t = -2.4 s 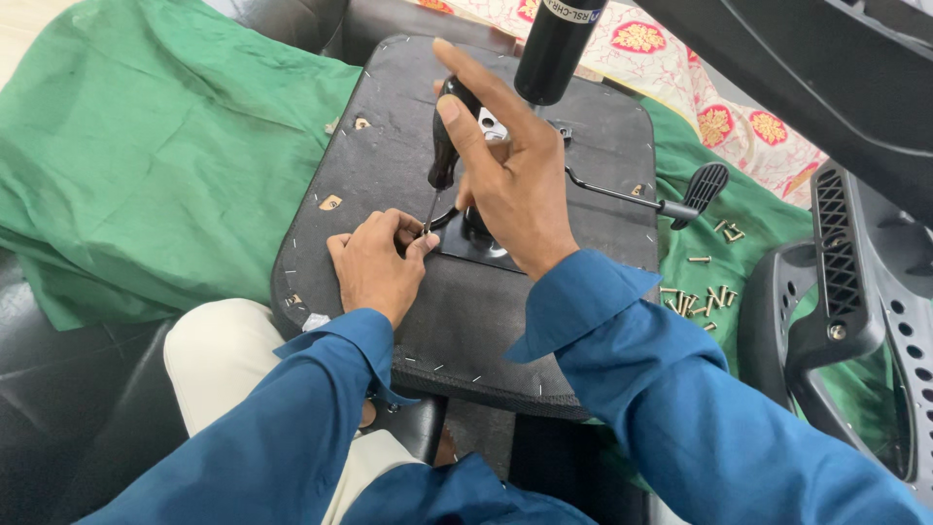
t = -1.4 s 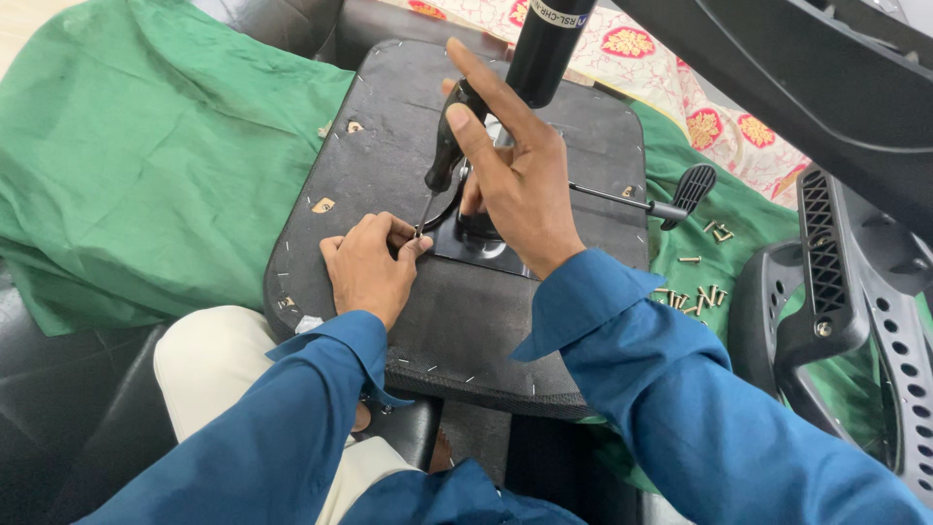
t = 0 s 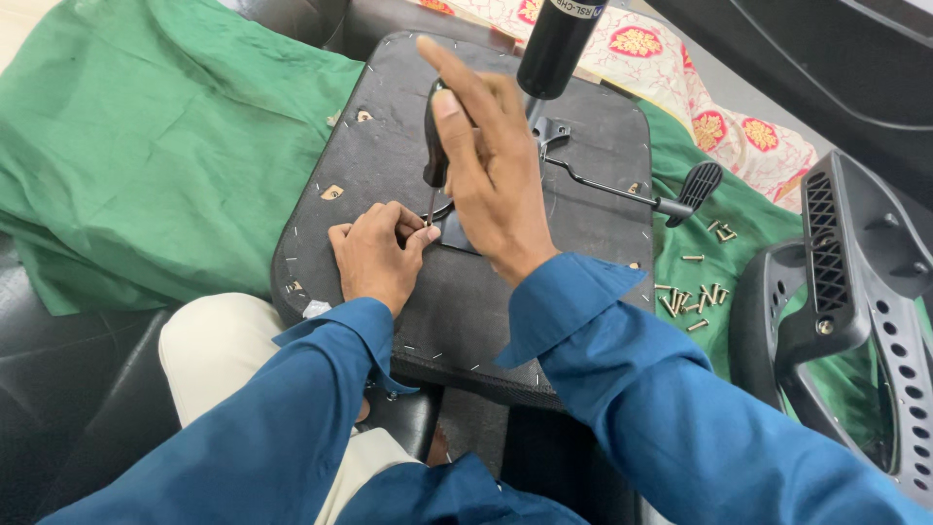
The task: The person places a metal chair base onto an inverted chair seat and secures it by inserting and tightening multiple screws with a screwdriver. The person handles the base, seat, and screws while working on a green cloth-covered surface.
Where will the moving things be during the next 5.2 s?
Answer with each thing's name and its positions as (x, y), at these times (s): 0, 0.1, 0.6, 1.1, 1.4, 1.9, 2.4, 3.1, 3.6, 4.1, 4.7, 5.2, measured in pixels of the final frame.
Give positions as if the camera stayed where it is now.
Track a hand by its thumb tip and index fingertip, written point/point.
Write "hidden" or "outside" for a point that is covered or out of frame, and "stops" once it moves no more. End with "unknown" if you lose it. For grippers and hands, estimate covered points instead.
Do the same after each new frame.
black-handled screwdriver: (436, 157) (441, 154) (459, 147) (453, 151) (460, 157) (460, 158) (456, 161) (458, 156) (456, 159) (459, 164) (429, 169) (446, 155)
right hand: (426, 109)/(424, 56) (449, 109)/(446, 44) (471, 99)/(477, 41) (463, 107)/(461, 46) (452, 110)/(457, 78) (457, 113)/(465, 75) (431, 120)/(440, 84) (452, 111)/(463, 60) (443, 113)/(453, 66) (450, 114)/(457, 75) (422, 117)/(424, 78) (443, 113)/(448, 83)

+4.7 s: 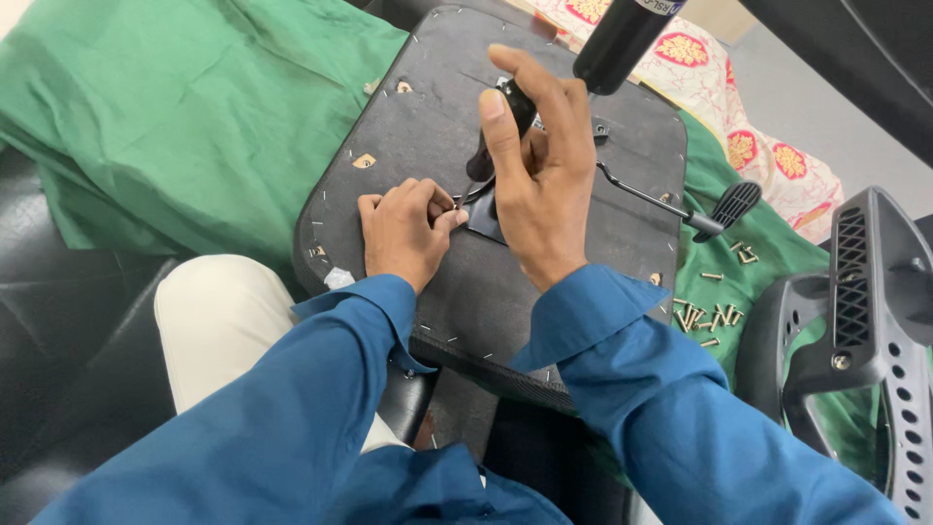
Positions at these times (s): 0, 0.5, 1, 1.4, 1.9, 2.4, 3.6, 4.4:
black-handled screwdriver: (485, 156) (501, 143) (517, 149) (530, 144) (517, 191) (502, 219) (511, 201) (490, 198)
brass screw: (456, 206) (457, 206) (457, 211) (457, 215) (453, 236) (460, 250) (451, 244) (453, 242)
left hand: (464, 213)/(446, 213) (461, 213)/(450, 212) (464, 215)/(454, 211) (465, 222)/(453, 216) (458, 242)/(454, 233) (459, 266)/(460, 241) (456, 263)/(453, 233) (455, 263)/(453, 233)
right hand: (487, 101)/(496, 60) (506, 99)/(515, 69) (535, 97)/(550, 64) (537, 102)/(557, 77) (543, 131)/(568, 119) (516, 159)/(540, 143) (544, 139)/(558, 118) (536, 155)/(549, 108)

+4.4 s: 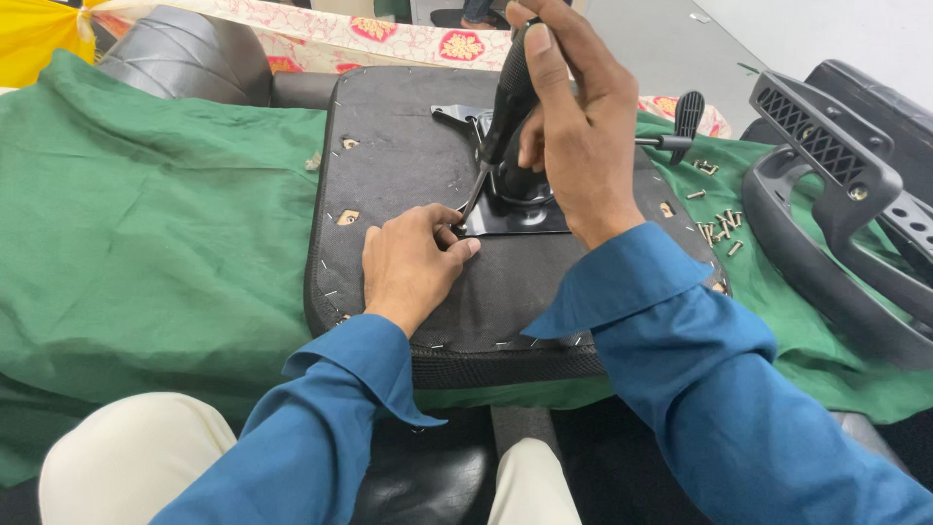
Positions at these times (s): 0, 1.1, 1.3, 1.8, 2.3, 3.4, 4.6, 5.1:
right hand: (539, 42)/(526, 1) (507, 45)/(511, 25) (506, 34)/(506, 17) (521, 35)/(522, 5) (496, 42)/(508, 8) (536, 49)/(526, 27) (529, 56)/(533, 62) (515, 66)/(517, 67)

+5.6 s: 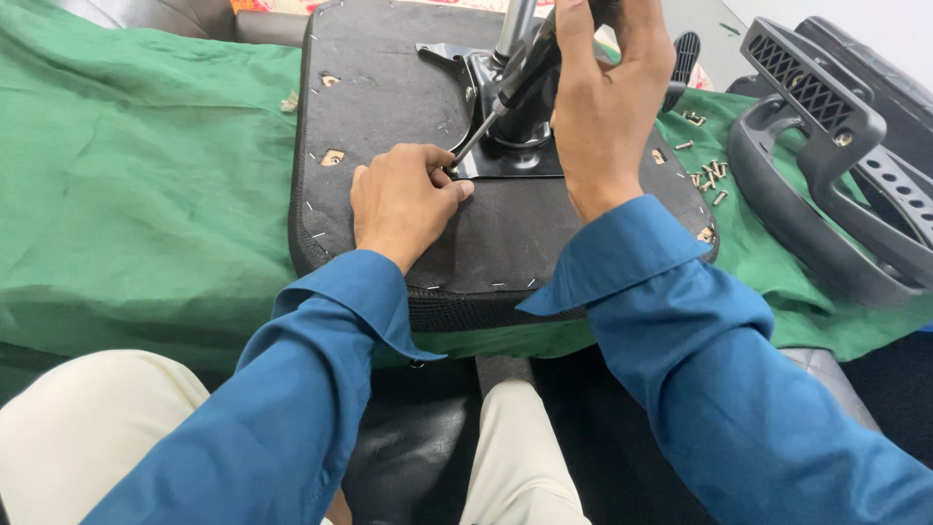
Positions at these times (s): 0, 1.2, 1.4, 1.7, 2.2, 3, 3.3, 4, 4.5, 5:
black-handled screwdriver: (523, 76) outside outside outside (839, 75) (779, 71) stops
brass screw: (450, 172) (468, 130) stops
brass screw: hidden hidden hidden hidden hidden hidden hidden (543, 49) (388, 26) (394, 59)
left hand: (467, 187)/(450, 162) (458, 178)/(443, 167) (461, 178)/(441, 169) (457, 183)/(436, 172) (455, 182)/(434, 171) (461, 179)/(437, 168) (463, 179)/(439, 168) (541, 64)/(533, 15) (413, 20)/(405, 13) (399, 52)/(391, 52)
right hand: outside (706, 103)/(729, 114) (639, 169)/(666, 164) (638, 186)/(646, 176) (702, 219)/(712, 211) (667, 204)/(654, 189) (678, 196)/(664, 185) (565, 41)/(567, 25) (513, 70)/(517, 21) (503, 100)/(508, 40)

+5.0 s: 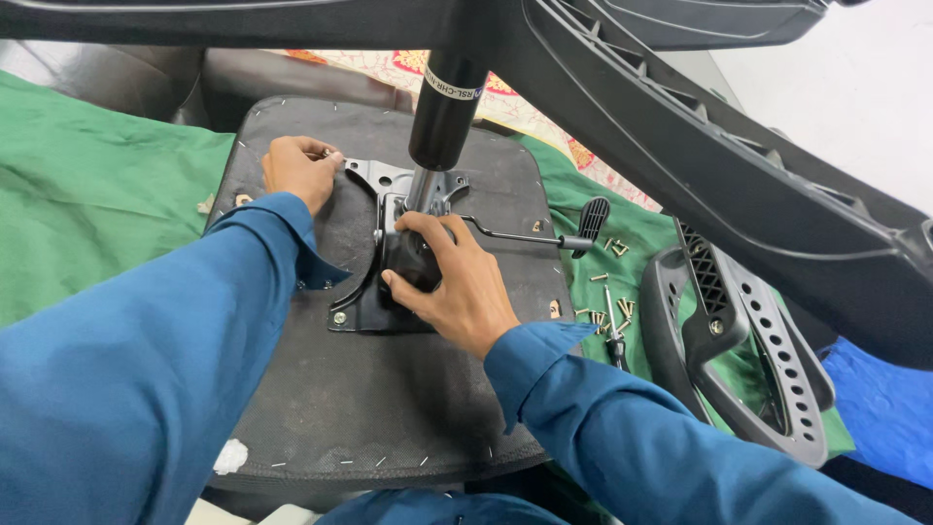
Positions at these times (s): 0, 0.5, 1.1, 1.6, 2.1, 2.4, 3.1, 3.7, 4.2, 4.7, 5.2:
black-handled screwdriver: (614, 335) (614, 335) (614, 335) (614, 335) (606, 316) (615, 329) (503, 259) (497, 239) (474, 269) (411, 212) (267, 92)
brass screw: (337, 157) (349, 153) (357, 151) (346, 151) (345, 154) (345, 154) (353, 159) stops
left hand: (339, 156)/(333, 152) (352, 157)/(346, 151) (358, 154)/(357, 143) (358, 161)/(332, 138) (341, 196)/(313, 158) (344, 167)/(335, 145) (351, 148)/(345, 144) (339, 135)/(334, 134) (386, 259)/(418, 196) (376, 229)/(403, 155) (224, 46)/outside
right hand: (389, 278)/(402, 221) (385, 275)/(397, 220) (388, 273)/(400, 219) (380, 283)/(399, 207) (587, 317)/(612, 297) (610, 350)/(622, 322) (482, 277)/(492, 258) (487, 277)/(511, 253) (479, 298)/(488, 261) (440, 232)/(420, 197) (382, 281)/(391, 214)

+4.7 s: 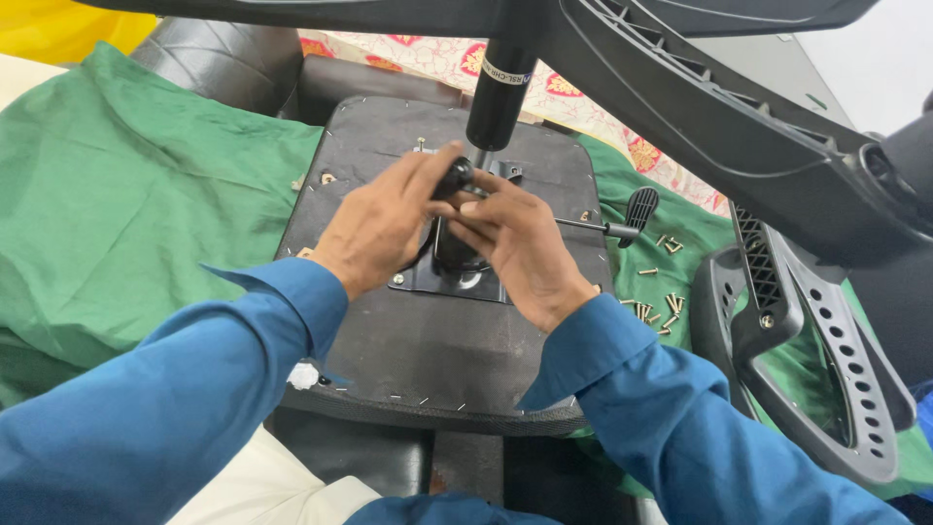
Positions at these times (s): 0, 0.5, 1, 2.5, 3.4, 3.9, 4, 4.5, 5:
black-handled screwdriver: (453, 178) (339, 89) (360, 91) (398, 92) (399, 97) (404, 93) (400, 93) (414, 92) (412, 99)
left hand: (423, 209)/(450, 141) (305, 54)/(265, 11) (331, 62)/(311, 30) (393, 66)/(383, 73) (383, 69)/(384, 80) (390, 61)/(388, 74) (387, 64)/(386, 74) (402, 64)/(403, 70) (408, 61)/(406, 63)
right hand: (478, 209)/(462, 179) (425, 256)/(437, 197) stops

